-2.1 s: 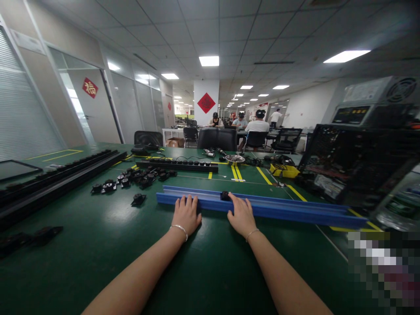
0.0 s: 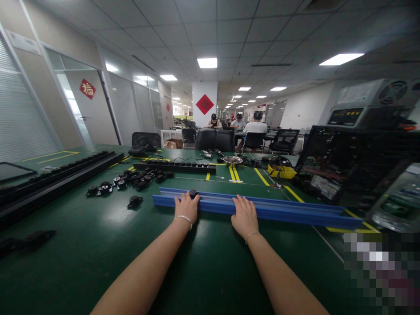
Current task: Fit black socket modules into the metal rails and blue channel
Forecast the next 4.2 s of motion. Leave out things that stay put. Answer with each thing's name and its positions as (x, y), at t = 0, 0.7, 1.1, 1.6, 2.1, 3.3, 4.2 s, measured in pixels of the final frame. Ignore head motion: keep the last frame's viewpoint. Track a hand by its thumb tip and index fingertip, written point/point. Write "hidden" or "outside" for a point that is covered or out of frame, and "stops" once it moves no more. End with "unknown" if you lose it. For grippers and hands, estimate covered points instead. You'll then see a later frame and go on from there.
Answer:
black socket module: (193, 193) (182, 193) (175, 192) (166, 191) (157, 190) (139, 193) (142, 200)
left hand: (194, 204)/(198, 196) (182, 203)/(188, 195) (174, 202)/(180, 193) (166, 201)/(170, 193) (158, 201)/(163, 192) (149, 200)/(145, 193) (149, 213)/(146, 205)
right hand: (237, 214)/(234, 199) (237, 214)/(234, 200) (237, 213)/(234, 199) (237, 214)/(234, 199) (237, 214)/(233, 200) (229, 205)/(230, 205) (217, 169)/(217, 168)

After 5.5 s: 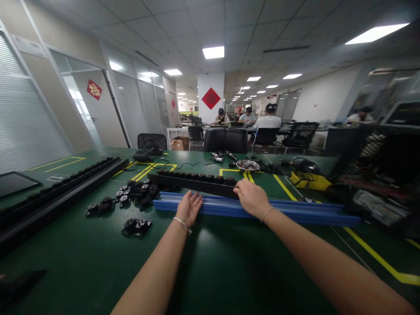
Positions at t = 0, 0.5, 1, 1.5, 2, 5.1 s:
black metal rail with sockets: (196, 184) (216, 209) (243, 247) (245, 252) (250, 251) (282, 250)
black socket module: hidden (170, 183) (178, 229) (176, 236) (181, 234) (227, 233)
black socket module: hidden (177, 185) (191, 229) (188, 236) (193, 236) (242, 236)
black socket module: hidden (185, 188) (204, 229) (202, 236) (206, 236) (257, 238)
left hand: (190, 191)/(192, 191) (191, 198)/(197, 200) (220, 241)/(220, 244) (218, 245)/(221, 252) (211, 242)/(212, 245) (236, 254)/(237, 233)
right hand: (235, 188)/(237, 191) (300, 247)/(296, 249) (356, 265)/(346, 261) (344, 261)/(332, 255) (343, 263)/(331, 259) (366, 260)/(386, 244)

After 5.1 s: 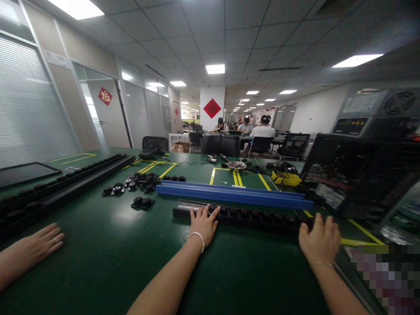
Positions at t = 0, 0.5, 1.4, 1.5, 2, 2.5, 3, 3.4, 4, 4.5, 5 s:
black socket module: (212, 208) (211, 208) (201, 207) (200, 207) (195, 206) (192, 206) (189, 205) (183, 205) (179, 204) (179, 204) (161, 203)
left hand: (217, 222)/(219, 208) (215, 221)/(217, 210) (207, 221)/(206, 208) (208, 220)/(205, 208) (205, 215)/(200, 207) (200, 213)/(198, 207) (197, 213)/(195, 206) (191, 211)/(189, 205) (183, 206)/(185, 203) (187, 207)/(186, 202) (166, 203)/(169, 203)
right hand: (305, 224)/(319, 213) (238, 231)/(228, 215) (240, 230)/(233, 217) stops

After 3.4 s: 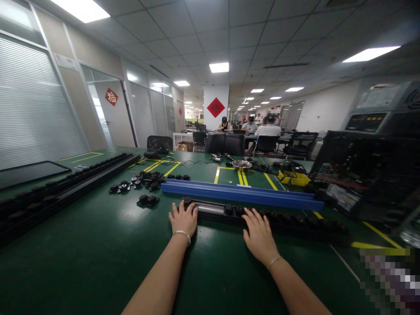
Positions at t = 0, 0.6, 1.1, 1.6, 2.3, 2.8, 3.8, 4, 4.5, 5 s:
black socket module: (188, 203) (184, 202) (184, 202) (166, 201) (159, 201) (158, 204) hidden hidden hidden hidden
black socket module: (229, 209) (229, 209) (229, 209) (229, 209) (229, 209) (229, 209) (228, 210) (227, 210) (223, 209) (218, 207)
left hand: (196, 209)/(194, 204) (188, 205)/(190, 202) (192, 205)/(191, 200) (172, 201)/(174, 202) (164, 200)/(163, 199) (234, 226)/(235, 213) (237, 226)/(233, 211) (237, 226)/(233, 211) (233, 224)/(227, 211) (231, 224)/(226, 209)

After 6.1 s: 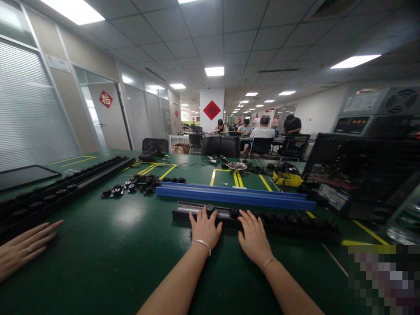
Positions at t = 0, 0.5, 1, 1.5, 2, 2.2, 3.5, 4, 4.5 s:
black socket module: (210, 209) (205, 208) (201, 207) (187, 206) (179, 205) (179, 205) (181, 205) (160, 204) hidden
left hand: (221, 223)/(216, 211) (215, 219)/(211, 211) (210, 217)/(207, 210) (196, 211)/(193, 209) (185, 207)/(185, 209) (185, 209)/(186, 206) (185, 209)/(188, 206) (164, 204)/(168, 202) unknown

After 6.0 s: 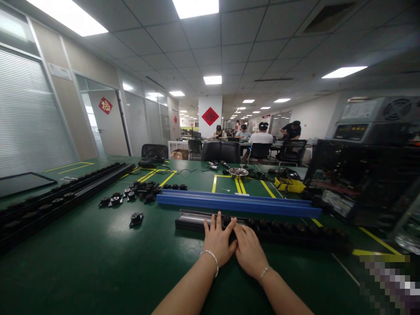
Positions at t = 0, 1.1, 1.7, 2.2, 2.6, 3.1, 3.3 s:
black socket module: (227, 221) (221, 220) (211, 217) (207, 217) (203, 215) (197, 214) hidden
left hand: (236, 241)/(234, 218) (231, 233)/(227, 220) (223, 230)/(218, 218) (217, 231)/(214, 218) unknown

